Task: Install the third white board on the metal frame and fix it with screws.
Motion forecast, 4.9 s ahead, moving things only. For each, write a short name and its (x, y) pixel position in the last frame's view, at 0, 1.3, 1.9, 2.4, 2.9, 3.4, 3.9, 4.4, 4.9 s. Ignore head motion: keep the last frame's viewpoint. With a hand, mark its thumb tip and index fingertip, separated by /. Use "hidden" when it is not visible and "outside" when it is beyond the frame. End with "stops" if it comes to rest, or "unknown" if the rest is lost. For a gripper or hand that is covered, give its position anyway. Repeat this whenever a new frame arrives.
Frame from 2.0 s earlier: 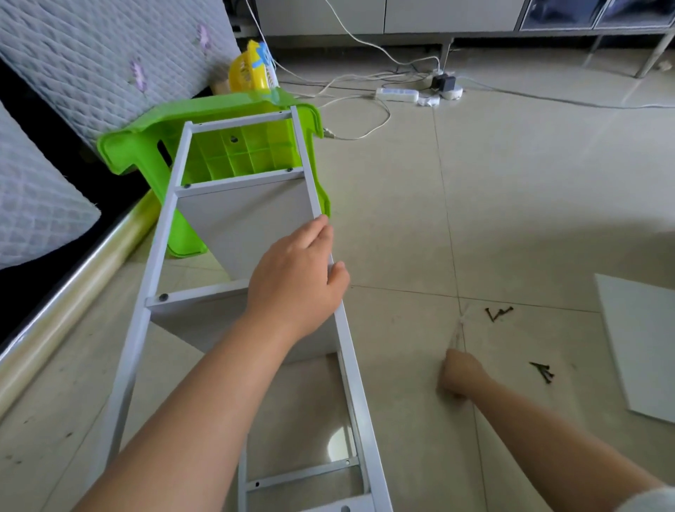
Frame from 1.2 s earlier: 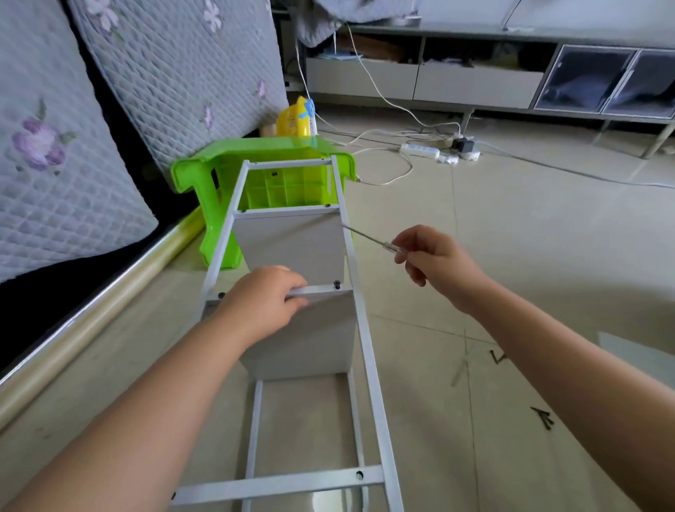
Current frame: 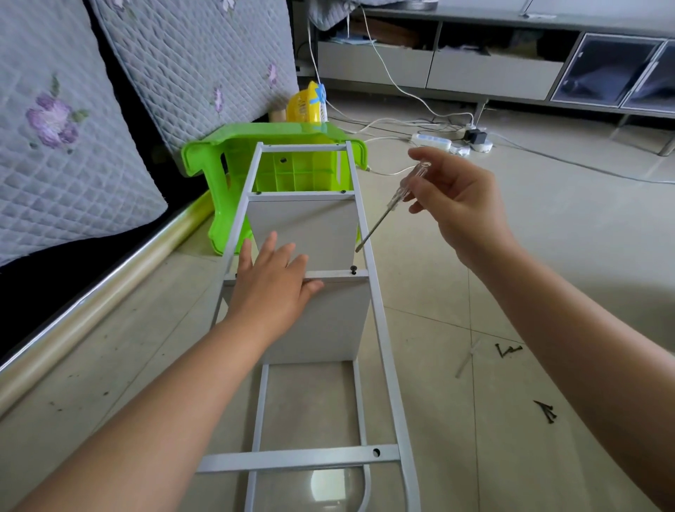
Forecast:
clear-handled screwdriver: (392, 205) hidden hidden hidden hidden (441, 248) (363, 190) (365, 201) (360, 206)
white metal shelf frame with boards: (308, 306) (303, 312) (300, 306) (302, 310) (302, 295) stops
black screw: (353, 269) (353, 269) (353, 269) (353, 269) (353, 269) (353, 269) (353, 269) (353, 269) (338, 253)
left hand: (317, 274)/(305, 246) (281, 276)/(289, 271) (273, 270)/(281, 267) (277, 272)/(284, 268) (268, 265)/(291, 236) (286, 243)/(283, 234) (279, 251)/(250, 229) stops
right hand: (410, 182)/(407, 148) (361, 286)/(355, 274) (371, 269)/(360, 270) (370, 277)/(361, 275) (364, 266)/(359, 259) (389, 171)/(371, 178) (378, 145)/(372, 152) (377, 157)/(374, 162) (368, 165)/(366, 168)

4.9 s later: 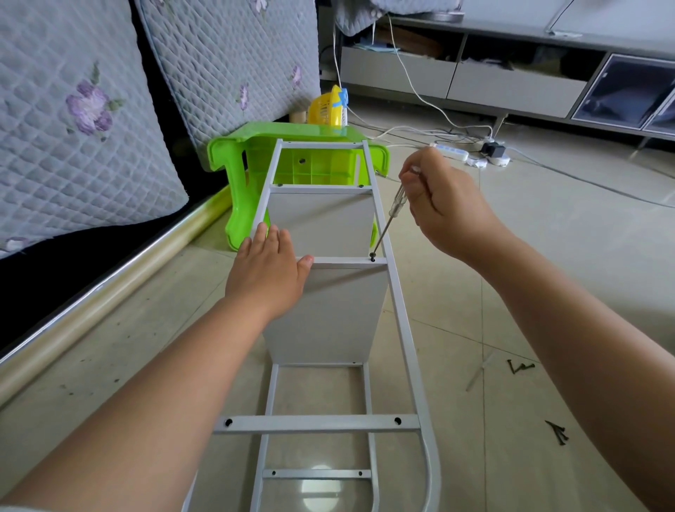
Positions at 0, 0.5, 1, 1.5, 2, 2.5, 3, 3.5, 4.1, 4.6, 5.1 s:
clear-handled screwdriver: (393, 211) (382, 219) (380, 222) (383, 224) (388, 224) (400, 224) (394, 225) (395, 227) (397, 225) (393, 229) (386, 227)
left hand: (304, 253)/(279, 225) (305, 252)/(281, 224) (312, 254)/(286, 225) (310, 256)/(284, 228) (311, 255)/(287, 231) (315, 256)/(290, 231) (306, 286)/(313, 285) (314, 260)/(310, 265) (312, 259)/(318, 254) (288, 319)/(306, 296) (284, 321)/(305, 298)
right hand: (407, 171)/(401, 174) (374, 173)/(387, 184) (362, 188)/(382, 195) (377, 198)/(384, 198) (389, 200)/(400, 201) (395, 190)/(418, 201) (385, 201)/(400, 201) (378, 192)/(419, 203) (395, 207)/(400, 208) (382, 195)/(394, 204) (381, 195)/(392, 201)

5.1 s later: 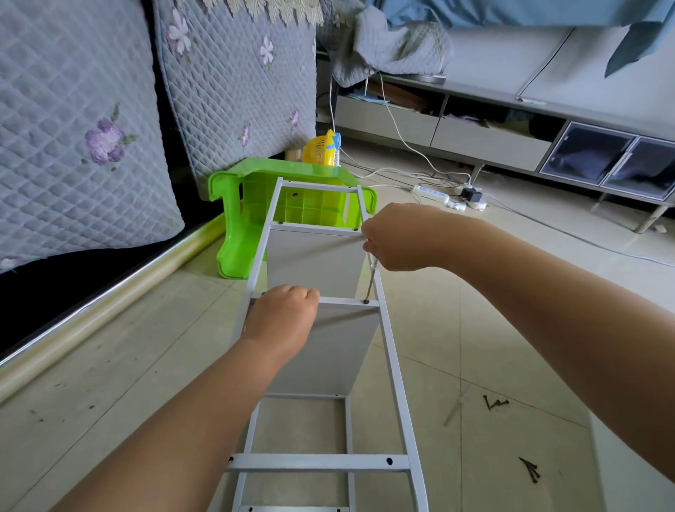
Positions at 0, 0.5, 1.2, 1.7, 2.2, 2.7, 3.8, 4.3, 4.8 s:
clear-handled screwdriver: (373, 267) (380, 269) (376, 269) (373, 265) (371, 270) (383, 276) (371, 267) (369, 268) (402, 265)
black screw: (366, 301) (364, 304) (364, 303) (367, 302) (366, 302) (366, 300) (365, 297) (366, 296) (361, 320)
left hand: (273, 349)/(295, 328) (282, 343)/(297, 325) (298, 295)/(315, 282) (302, 299)/(297, 259) (302, 297)/(297, 262) (304, 300)/(302, 274) (301, 287)/(309, 269) (301, 285)/(310, 266) (334, 315)/(324, 309)
right hand: (370, 239)/(379, 244) (374, 247)/(384, 248) (365, 237)/(383, 245) (362, 239)/(376, 244) (367, 245)/(370, 249) (379, 249)/(402, 260) (359, 231)/(380, 241) (355, 231)/(371, 238) (403, 249)/(427, 261)

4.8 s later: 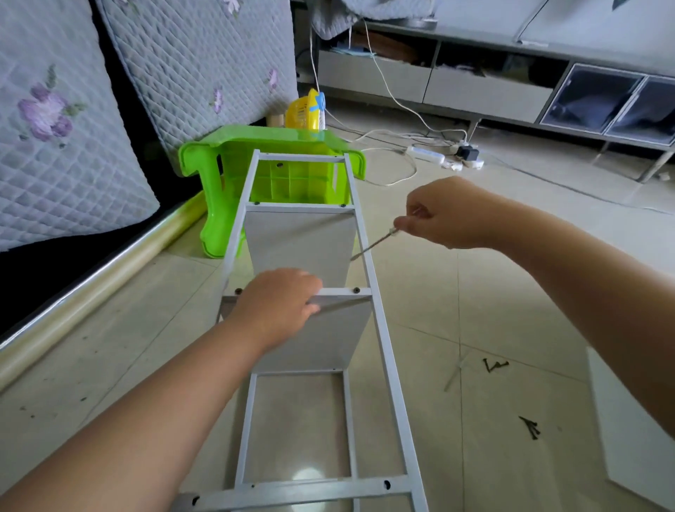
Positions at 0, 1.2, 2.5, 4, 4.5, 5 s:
clear-handled screwdriver: (390, 233) (342, 239) (346, 270) (374, 267) (370, 264) (366, 263)
white metal shelf frame with boards: (298, 321) (281, 294) (281, 325) (287, 327) stops
black screw: (356, 290) (356, 290) (356, 290) (354, 305) stops
left hand: (320, 292)/(310, 286) (294, 286)/(288, 284) (313, 295)/(303, 286) (310, 298)/(315, 277) stops
right hand: (391, 215)/(418, 226) (356, 246)/(359, 260) (367, 272)/(373, 285) (386, 249)/(382, 253) (379, 244)/(380, 249) (372, 239)/(367, 240)

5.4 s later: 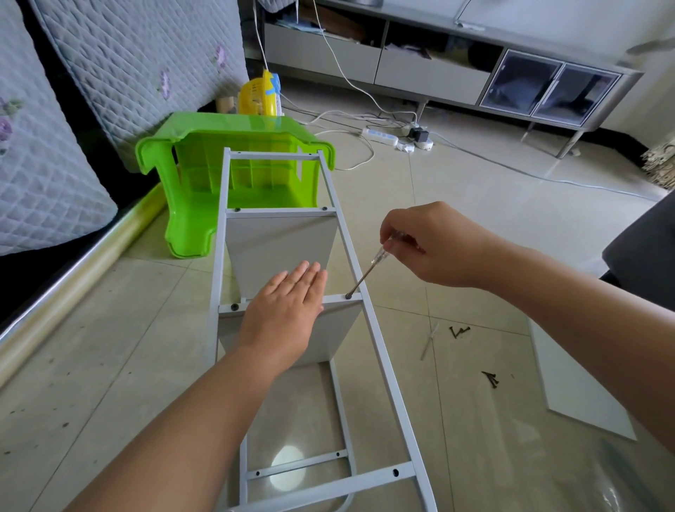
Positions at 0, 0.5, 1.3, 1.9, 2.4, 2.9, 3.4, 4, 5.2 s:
clear-handled screwdriver: (378, 260) (360, 267) (356, 268) (372, 268) (372, 281) (376, 294) (365, 300) (372, 315) (366, 318)
white metal shelf frame with boards: (292, 327) (291, 326) (294, 329) (289, 334) (295, 335) (297, 347) (299, 352) stops
black screw: (348, 296) (348, 296) (350, 298) (348, 298) (357, 304) (360, 317) (361, 322) (363, 327) (363, 328)
left hand: (314, 301)/(310, 284) (319, 301)/(310, 284) (287, 336)/(287, 323) (279, 336)/(285, 324) (308, 306)/(300, 305) (299, 320)/(304, 321) (296, 327)/(305, 323) (301, 319)/(304, 320) (313, 323)/(305, 318)
right hand: (386, 234)/(379, 235) (351, 237)/(367, 241) (361, 243)/(363, 246) (388, 247)/(386, 248) (381, 260)/(396, 271) (375, 266)/(402, 277) (367, 273)/(369, 276) (384, 274)/(393, 290) (366, 290)/(374, 295)

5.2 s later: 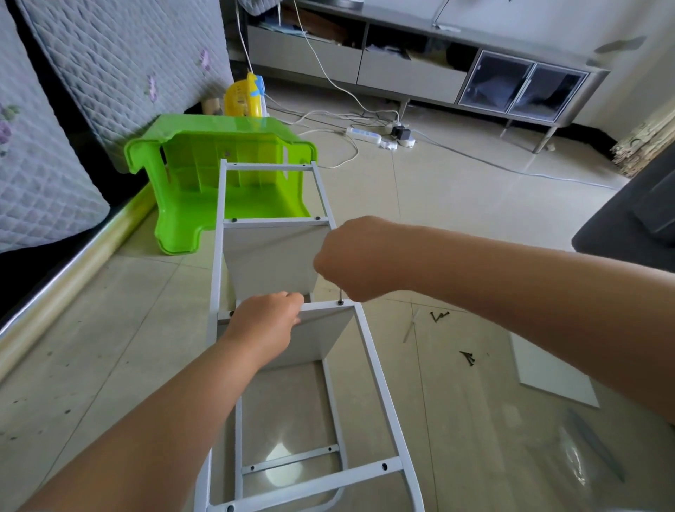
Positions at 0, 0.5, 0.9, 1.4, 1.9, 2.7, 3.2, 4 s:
clear-handled screwdriver: (341, 291) (361, 283) (356, 283) (336, 261) (281, 280) (249, 286) (222, 282) (230, 280)
left hand: (298, 304)/(291, 301) (299, 301)/(289, 306) (295, 304)/(282, 302) (253, 295)/(242, 262) (229, 305)/(228, 296) (221, 322)/(225, 281) (217, 322)/(222, 279) (217, 322)/(220, 279)
right hand: (341, 267)/(347, 271) (365, 278)/(367, 273) (359, 256)/(374, 266) (341, 241)/(360, 256) (276, 265)/(284, 270) (242, 272)/(245, 277) (215, 264)/(216, 261) (226, 255)/(233, 258)

